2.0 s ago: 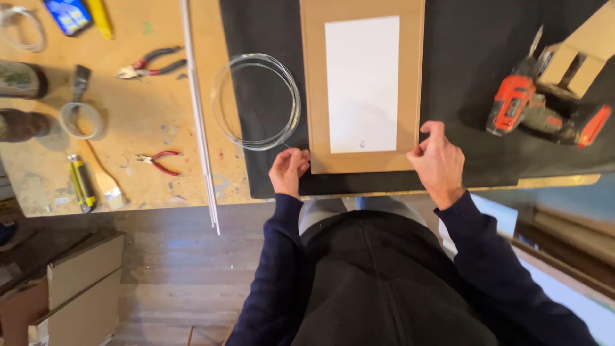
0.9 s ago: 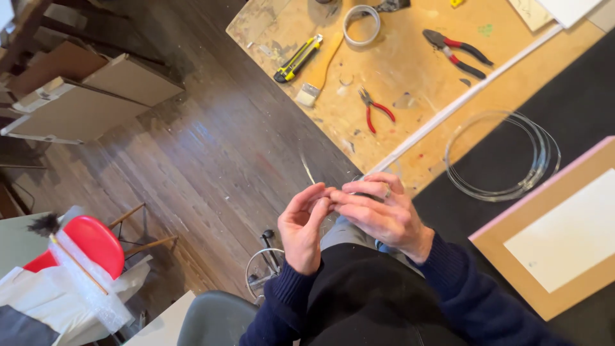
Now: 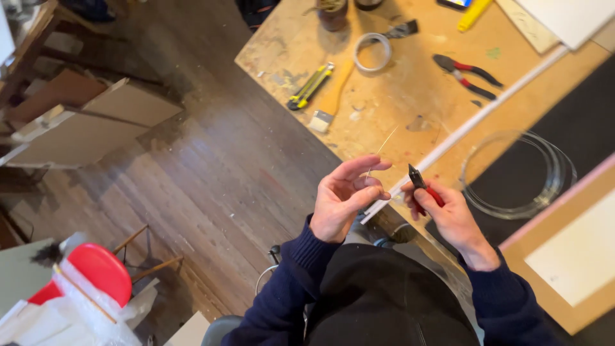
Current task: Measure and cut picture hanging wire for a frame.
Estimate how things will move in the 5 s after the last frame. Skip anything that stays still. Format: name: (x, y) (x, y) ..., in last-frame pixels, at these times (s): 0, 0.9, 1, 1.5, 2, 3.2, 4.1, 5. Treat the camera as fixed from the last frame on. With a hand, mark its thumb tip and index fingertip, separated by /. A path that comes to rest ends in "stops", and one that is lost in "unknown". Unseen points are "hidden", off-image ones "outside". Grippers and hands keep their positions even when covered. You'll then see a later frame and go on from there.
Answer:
small red-handled pliers: (424, 187) (507, 275) (511, 280) (508, 285) (513, 276) (558, 325) (559, 313) (565, 321)
length of thin silver wire: (378, 154) (600, 233) (606, 241) outside (580, 226) (594, 323) outside outside
left hand: (373, 191)/(375, 157) (493, 291)/(517, 250) (499, 297)/(523, 256) (502, 301)/(527, 263) (493, 287)/(486, 263) outside/(563, 344) (577, 333)/(576, 329) (582, 340)/(573, 344)
right hand: (418, 191)/(406, 188) (501, 286)/(496, 262) (500, 289)/(497, 264) (496, 293)/(501, 274) (516, 284)/(501, 265) (603, 306)/(588, 291) outside outside

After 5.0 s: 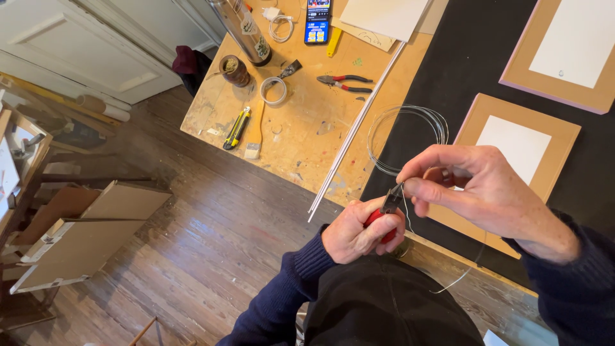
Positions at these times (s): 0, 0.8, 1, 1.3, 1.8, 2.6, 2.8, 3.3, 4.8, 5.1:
small red-handled pliers: (386, 210) (383, 201) (381, 198) (381, 196) (396, 223) (408, 228) (411, 228) (404, 222) (414, 220) (411, 222)
length of thin silver wire: (482, 248) (454, 285) (494, 269) (477, 286) (437, 203) (431, 194) (430, 189) (437, 214) (446, 193) (445, 192)
left hand: (396, 217)/(403, 226) (396, 207)/(395, 220) (393, 201)/(392, 220) (392, 198)/(393, 215) (408, 230)/(403, 243) (420, 238)/(414, 250) (422, 237)/(414, 249) (415, 233)/(407, 235) (426, 229)/(418, 239) (424, 232)/(415, 243)
right hand: (413, 189)/(404, 182) (406, 184)/(400, 184) (413, 180)/(404, 168) (410, 207)/(420, 183) (475, 205)/(460, 188) (464, 230)/(453, 203) (460, 236)/(454, 200) (442, 215)/(441, 208) (472, 230)/(467, 201) (466, 229)/(459, 200)

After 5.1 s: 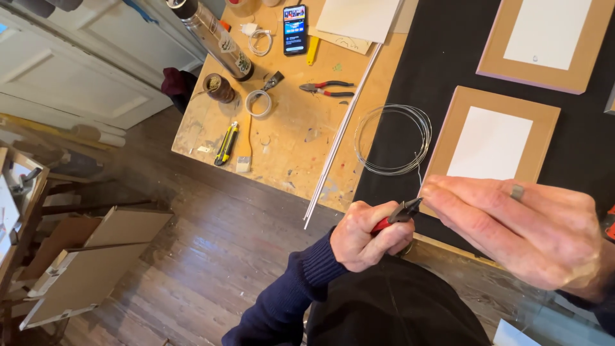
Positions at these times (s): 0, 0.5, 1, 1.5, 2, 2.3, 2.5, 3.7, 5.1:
length of thin silver wire: (421, 183) (413, 174) (422, 209) (429, 211) (434, 208) (477, 212) (430, 201) (436, 207) (433, 196)
left hand: (407, 224)/(401, 236) (403, 221)/(394, 235) (401, 222)/(390, 226) (408, 228)/(400, 236) (412, 234)/(399, 237) (408, 229)/(400, 236) (408, 227)/(398, 236) (410, 230)/(400, 237) (409, 223)/(398, 230)
right hand: (442, 216)/(430, 188) (447, 212)/(423, 178) (430, 204)/(430, 211) (438, 220)/(435, 192) (439, 201)/(435, 207) (452, 224)/(445, 194) (459, 221)/(446, 190) (436, 224)/(436, 199) (443, 211)/(436, 188)

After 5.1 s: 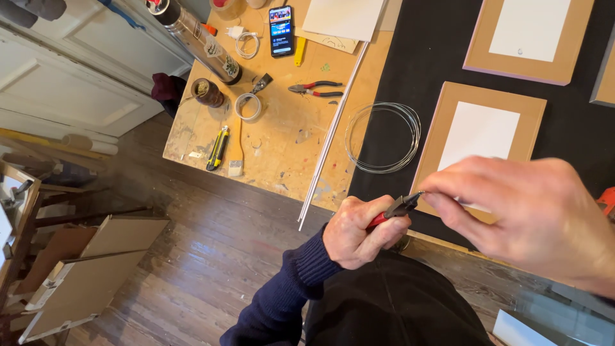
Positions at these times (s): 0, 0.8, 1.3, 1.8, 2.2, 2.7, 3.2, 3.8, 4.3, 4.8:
small red-handled pliers: (393, 210) (396, 216) (398, 213) (397, 214) (398, 210) (403, 188) (408, 217) (361, 235) (287, 235) (275, 235)
length of thin silver wire: (428, 193) (429, 199) (458, 197) (430, 195) (519, 196) (523, 150) (482, 144) (348, 184) (240, 178) (230, 187)
left hand: (404, 221)/(394, 228) (407, 226)/(402, 233) (409, 225)/(404, 231) (408, 224)/(402, 232) (410, 218)/(406, 233) (370, 186)/(418, 188) (339, 194)/(351, 182) (323, 232)/(328, 225) (265, 224)/(269, 214) (254, 230)/(253, 217)
right hand: (438, 208)/(431, 184) (438, 223)/(439, 198) (457, 225)/(453, 184) (445, 214)/(436, 186) (463, 163)/(443, 173) (396, 203)/(383, 190) (403, 227)/(414, 239) (360, 250)/(354, 243) (282, 242)/(278, 222) (270, 242)/(273, 232)

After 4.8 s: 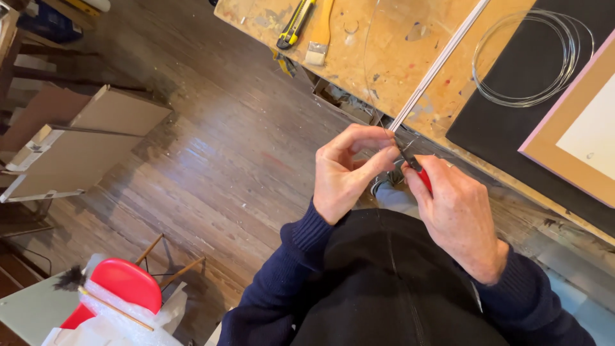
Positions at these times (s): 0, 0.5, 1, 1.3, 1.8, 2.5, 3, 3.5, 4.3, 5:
small red-handled pliers: (416, 168) (419, 176) (404, 174) (378, 172) (341, 170) (297, 188) (335, 177) (347, 148) (374, 81) (374, 81)
large red and black pliers: outside outside outside outside outside hidden hidden hidden outside (434, 66)
length of thin silver wire: (369, 91) (378, 116) (380, 155) (338, 138) (278, 131) (251, 195) (260, 226) (231, 160) (305, 114) outside
left hand: (391, 155)/(390, 140) (391, 167)/(392, 142) (380, 168)/(382, 144) (352, 158)/(359, 148) (312, 176)/(320, 170) (282, 205)/(284, 197) (267, 229)/(264, 221) (279, 215)/(278, 207) (310, 183)/(303, 165) (391, 119)/(389, 102)
right hand: (406, 175)/(413, 164) (407, 188)/(412, 173) (388, 180)/(398, 173) (373, 183)/(385, 175) (331, 177)/(333, 165) (296, 199)/(298, 196) (334, 183)/(340, 184) (367, 197)/(365, 188) (435, 19)/outside (426, 88)/(400, 86)

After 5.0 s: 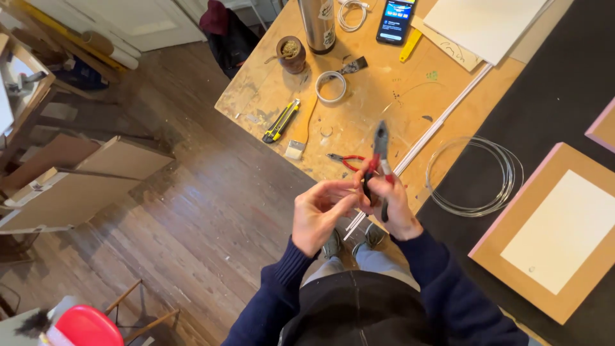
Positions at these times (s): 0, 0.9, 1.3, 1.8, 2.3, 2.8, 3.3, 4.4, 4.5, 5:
large red and black pliers: (379, 165) (397, 188) (400, 188) (378, 246) (408, 220) (421, 228) (419, 233) (413, 259) (413, 259) (410, 265)
length of thin silver wire: (389, 108) (344, 220) (344, 216) (483, 216) (465, 252) (490, 291) (485, 300) (489, 321) (489, 321) (493, 330)
left hand: (350, 197)/(351, 182) (335, 224)/(327, 218) (334, 224)/(331, 217) (361, 204)/(358, 194) (387, 240)/(391, 228) (396, 261)/(398, 250) (393, 269)/(394, 260) (394, 289)/(393, 289) (393, 289)/(393, 291) (393, 293)/(393, 298)
right hand: (380, 176)/(361, 170) (364, 198)/(382, 177) (371, 196)/(387, 178) (374, 242)/(369, 228) (389, 206)/(400, 192) (401, 200)/(423, 189) (402, 197)/(420, 192) (394, 215)/(408, 210) (394, 216)/(408, 210) (390, 216)/(404, 213)

